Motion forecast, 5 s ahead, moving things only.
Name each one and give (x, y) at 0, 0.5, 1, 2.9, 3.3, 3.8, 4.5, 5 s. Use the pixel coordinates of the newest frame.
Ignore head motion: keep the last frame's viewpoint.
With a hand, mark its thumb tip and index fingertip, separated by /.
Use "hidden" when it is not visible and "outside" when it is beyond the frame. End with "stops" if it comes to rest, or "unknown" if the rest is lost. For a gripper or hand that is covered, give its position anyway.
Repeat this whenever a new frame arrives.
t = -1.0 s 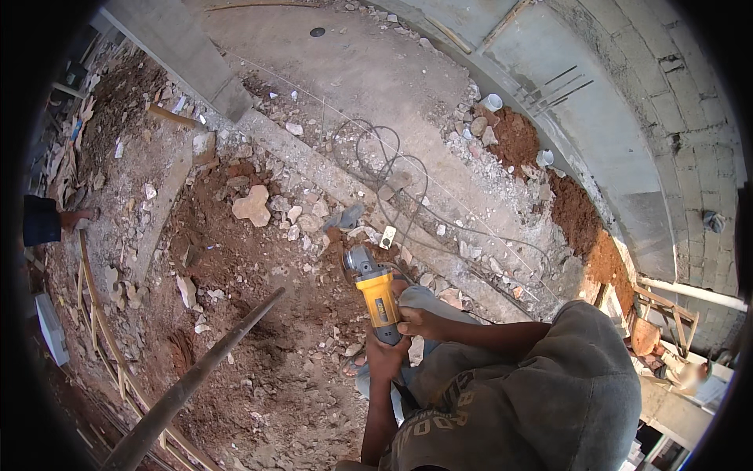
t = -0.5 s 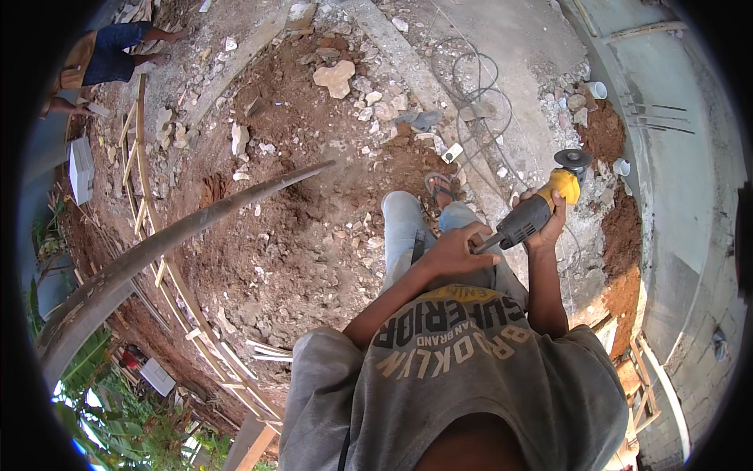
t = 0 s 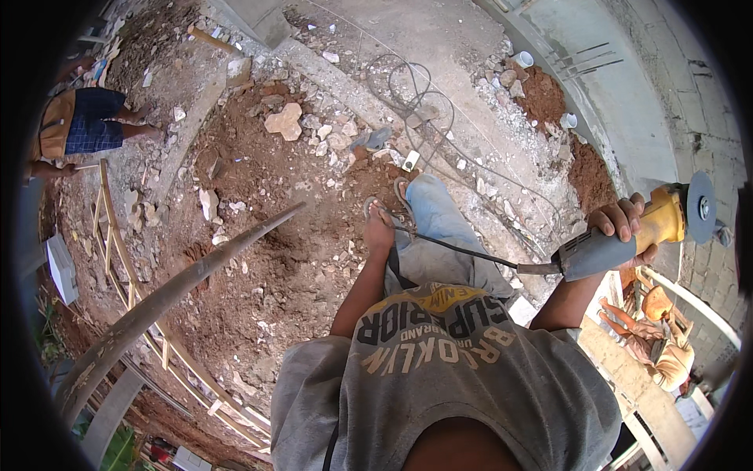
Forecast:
yellow and gray corded angle grinder: (641, 230) (647, 272) (578, 164) (457, 96) (471, 46) (613, 22) (660, 110) (612, 64)
left hand: (383, 209)/(376, 215) (281, 102)/(307, 91) (389, 75)/(375, 83) (449, 114)/(438, 104) (427, 114)/(428, 125) (495, 16)/(501, 41) (550, 28)/(533, 23) (499, 14)/(493, 13)
right hand: (655, 256)/(643, 211) (657, 294)/(653, 253) (566, 163)/(563, 158) (450, 96)/(450, 100) (473, 35)/(470, 39) (625, 23)/(614, 14) (672, 118)/(670, 116) (619, 65)/(614, 69)

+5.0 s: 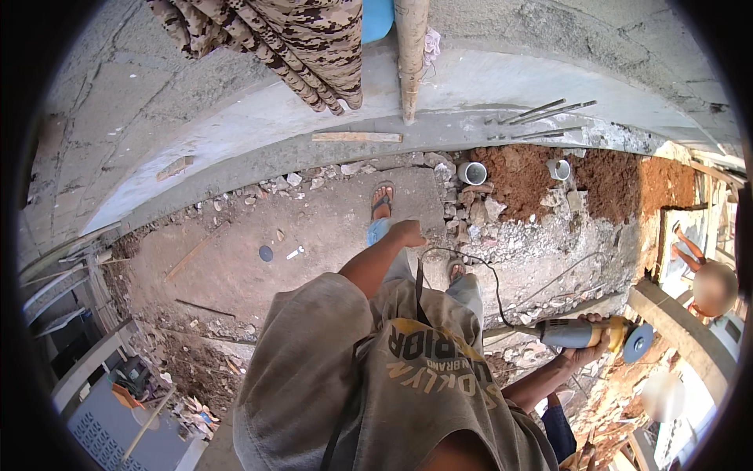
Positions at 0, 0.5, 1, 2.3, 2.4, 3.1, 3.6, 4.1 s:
yellow and gray corded angle grinder: (595, 334) (506, 265) (478, 240) (388, 227) (385, 229) (373, 233) (363, 234) (360, 229)
short pale wooden strip: (356, 137) (356, 137) (356, 137) (360, 138) (356, 146) (266, 159) stops
left hand: (421, 242)/(411, 228) (306, 174)/(300, 182) (462, 293)/(459, 277) (344, 144)/(343, 136) (340, 149)/(340, 145) (291, 200)/(287, 200) (353, 215)/(376, 222) (346, 204)/(370, 208)
right hand: (606, 329)/(602, 314) (504, 259)/(494, 253) (470, 245)/(464, 230) (388, 228)/(383, 226) (385, 227)/(381, 226) (371, 233)/(370, 236) (366, 231)/(350, 233) (372, 234)/(351, 235)

